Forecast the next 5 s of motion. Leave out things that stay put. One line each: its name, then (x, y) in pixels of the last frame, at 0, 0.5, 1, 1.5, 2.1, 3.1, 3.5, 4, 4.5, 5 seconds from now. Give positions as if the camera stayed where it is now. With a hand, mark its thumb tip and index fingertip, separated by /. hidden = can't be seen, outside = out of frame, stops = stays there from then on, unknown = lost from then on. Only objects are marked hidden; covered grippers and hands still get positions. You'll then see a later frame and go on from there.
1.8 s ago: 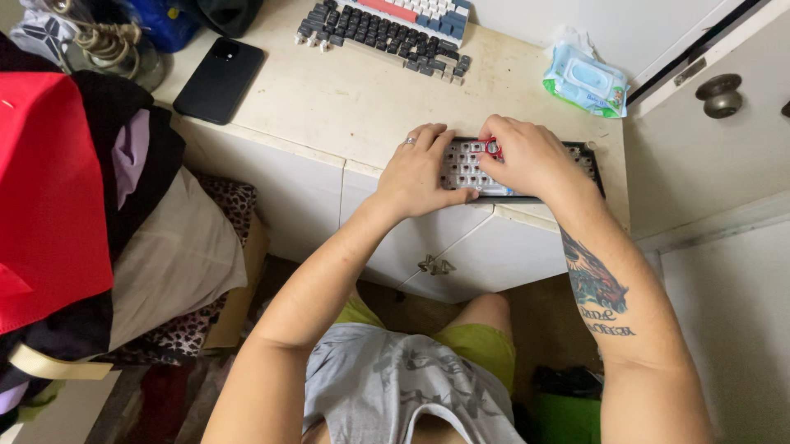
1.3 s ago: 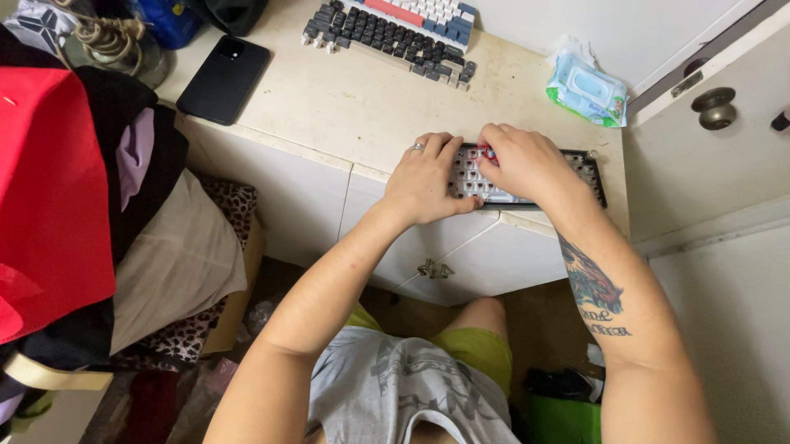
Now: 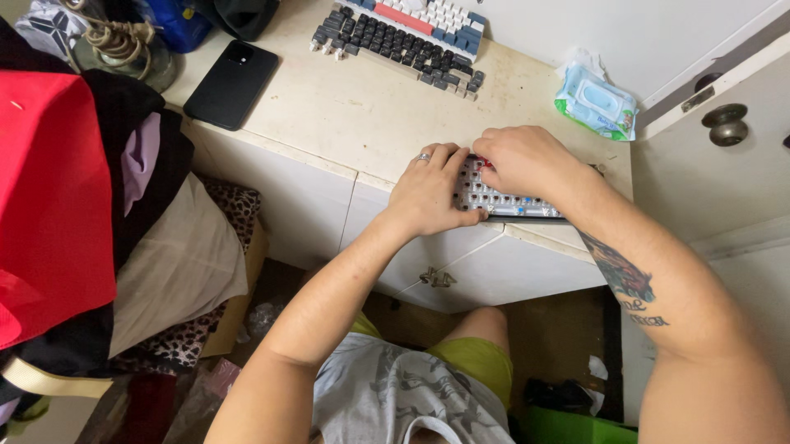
red switch puller: (484, 162) (481, 163) (484, 164) (486, 165) (487, 167) (494, 168) (499, 159) (458, 128) (442, 110) (436, 137)
black keyboard without keycaps: (526, 190) (528, 192) (526, 192) (527, 192) (529, 190) (532, 192) (531, 193) (548, 197) stops
small white keyboard switch: hidden hidden hidden hidden hidden hidden (477, 156) (428, 120) (404, 150) (381, 178)
left hand: (481, 219)/(461, 147) (481, 219)/(462, 148) (481, 219)/(462, 148) (481, 221)/(468, 150) (481, 222)/(468, 150) (483, 222)/(470, 150) (466, 164)/(466, 143) (417, 124)/(417, 116) (416, 183)/(409, 154) (390, 193)/(377, 168)
right hand: (488, 171)/(485, 159) (484, 173)/(484, 162) (485, 171)/(487, 162) (486, 173)/(485, 161) (484, 174)/(486, 162) (488, 174)/(492, 162) (486, 167)/(487, 149) (441, 142)/(439, 121) (432, 121)/(440, 105) (428, 149)/(434, 131)

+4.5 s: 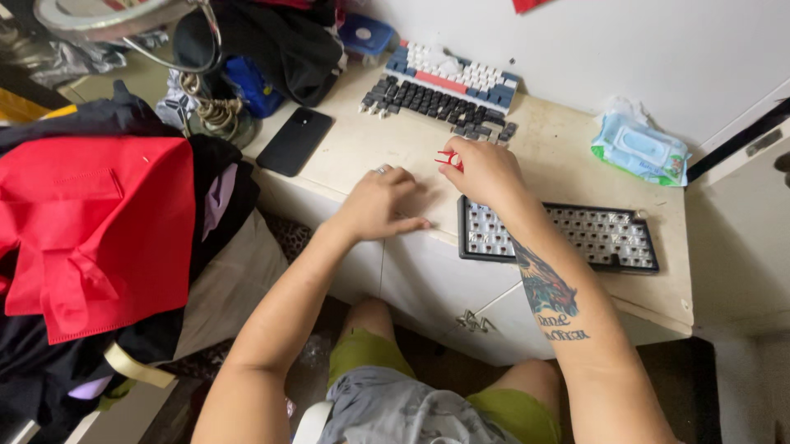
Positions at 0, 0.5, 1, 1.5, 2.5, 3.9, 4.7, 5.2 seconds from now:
red switch puller: (451, 159) (443, 182) (435, 180) (428, 154) (430, 156) (535, 208) (514, 206) (511, 205)
small white keyboard switch: (409, 192) (391, 216) hidden hidden hidden (386, 123) stops
left hand: (424, 222)/(420, 197) (401, 230)/(392, 209) (393, 177)/(394, 170) (396, 123)/(395, 121) (393, 123)/(397, 116) (512, 262)/(497, 197) (509, 264)/(493, 196) (506, 264)/(488, 194)
right hand: (441, 168)/(450, 155) (435, 192)/(443, 177) (429, 192)/(438, 175) (428, 163)/(440, 149) (429, 165)/(442, 151) (522, 216)/(527, 201) (511, 214)/(510, 197) (513, 214)/(510, 198)

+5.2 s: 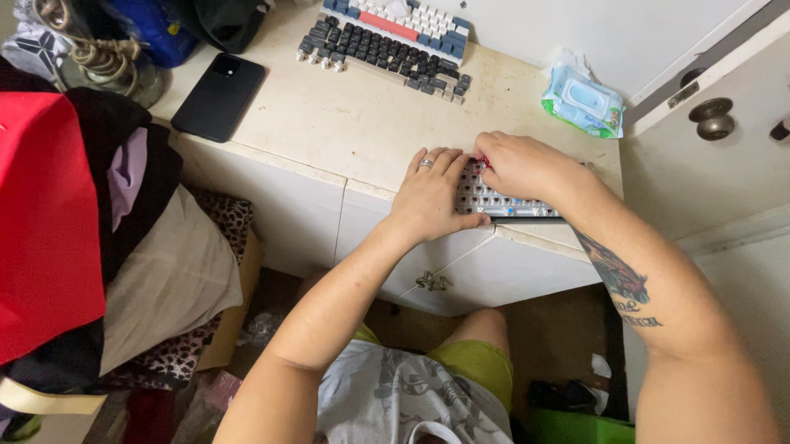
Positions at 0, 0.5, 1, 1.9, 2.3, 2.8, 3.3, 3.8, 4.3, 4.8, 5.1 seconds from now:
red switch puller: (484, 162) (486, 165) (494, 165) (491, 168) (490, 168) (496, 160) (490, 166) (502, 144) (481, 129) (462, 137) (462, 141)
small white keyboard switch: hidden hidden hidden hidden hidden hidden hidden (489, 149) (451, 127) (426, 130) (425, 131)
left hand: (485, 223)/(462, 151) (464, 233)/(455, 150) (464, 237)/(456, 152) (465, 237)/(456, 154) (464, 238)/(455, 153) (464, 237)/(455, 152) (465, 236)/(456, 152) (465, 236)/(456, 152) (453, 152)/(441, 112) (435, 135)/(433, 124) (435, 136)/(434, 127)
right hand: (486, 171)/(482, 154) (485, 177)/(488, 161) (488, 178)/(493, 161) (487, 176)/(489, 165) (486, 178)/(490, 165) (487, 179)/(492, 157) (492, 174)/(496, 167) (499, 152)/(500, 144) (464, 140)/(464, 121) (449, 149)/(448, 130) (453, 153)/(451, 136)

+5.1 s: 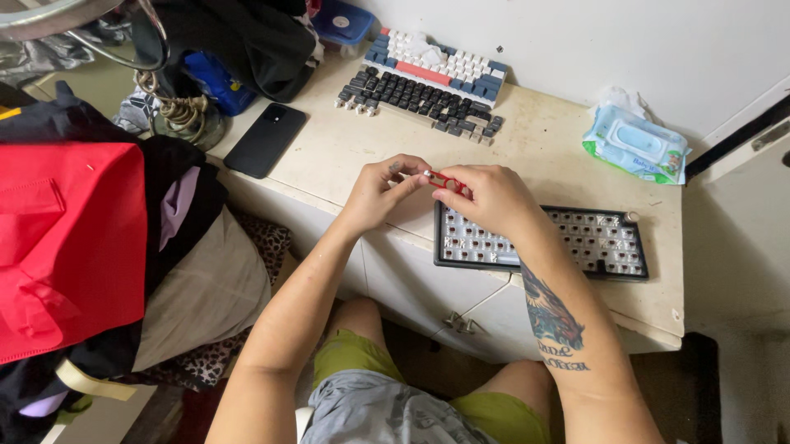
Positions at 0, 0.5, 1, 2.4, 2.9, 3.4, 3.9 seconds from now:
red switch puller: (448, 184) (443, 174) (445, 181) (466, 170) (523, 141) (528, 211) (510, 205)
small white keyboard switch: (427, 174) (424, 158) hidden hidden (376, 121) stops
left hand: (424, 179)/(426, 171) (421, 162)/(426, 155) (395, 121)/(395, 112) (414, 146)/(411, 109) (481, 271)/(470, 191) (475, 269)/(466, 196) (474, 268)/(467, 195)
right hand: (438, 195)/(440, 180) (433, 186)/(441, 168) (433, 188)/(438, 171) (451, 171)/(454, 159) (505, 140)/(519, 136) (517, 220)/(521, 201) (506, 215)/(510, 196)

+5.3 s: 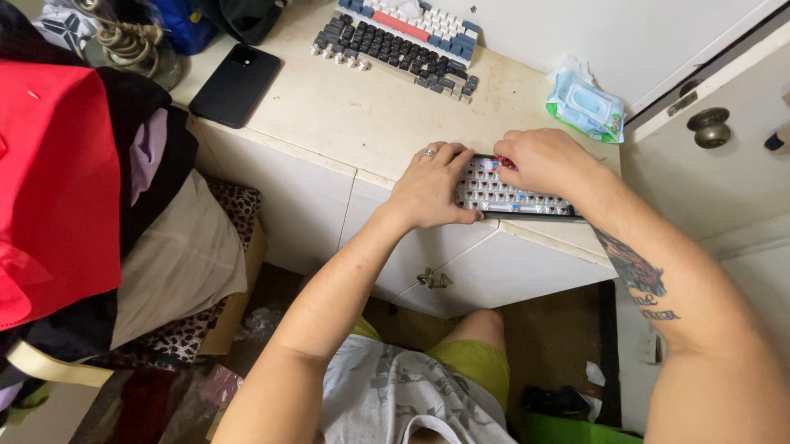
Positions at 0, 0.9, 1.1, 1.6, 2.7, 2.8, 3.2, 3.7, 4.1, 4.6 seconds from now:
right hand: (499, 174)/(504, 161) (502, 171)/(506, 159) (499, 175)/(505, 138) (509, 145)/(519, 122) (508, 177)/(509, 158) (506, 172)/(505, 159) (500, 172)/(506, 164) (513, 171)/(518, 161) (506, 176)/(508, 164) (505, 173)/(508, 165)

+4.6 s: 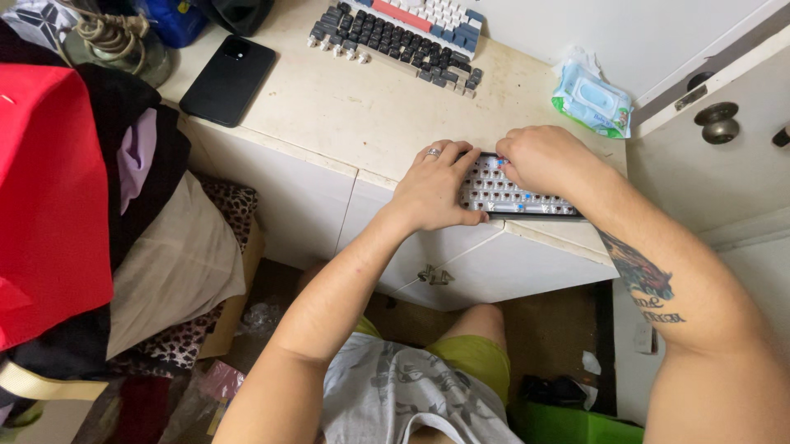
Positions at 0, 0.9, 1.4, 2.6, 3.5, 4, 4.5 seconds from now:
left hand: (480, 222)/(474, 149) (480, 222)/(472, 151) (480, 224)/(472, 151) (476, 226)/(457, 145) stops
right hand: (506, 168)/(509, 160) (509, 157)/(512, 156) (507, 152)/(509, 153) (506, 172)/(507, 158) stops

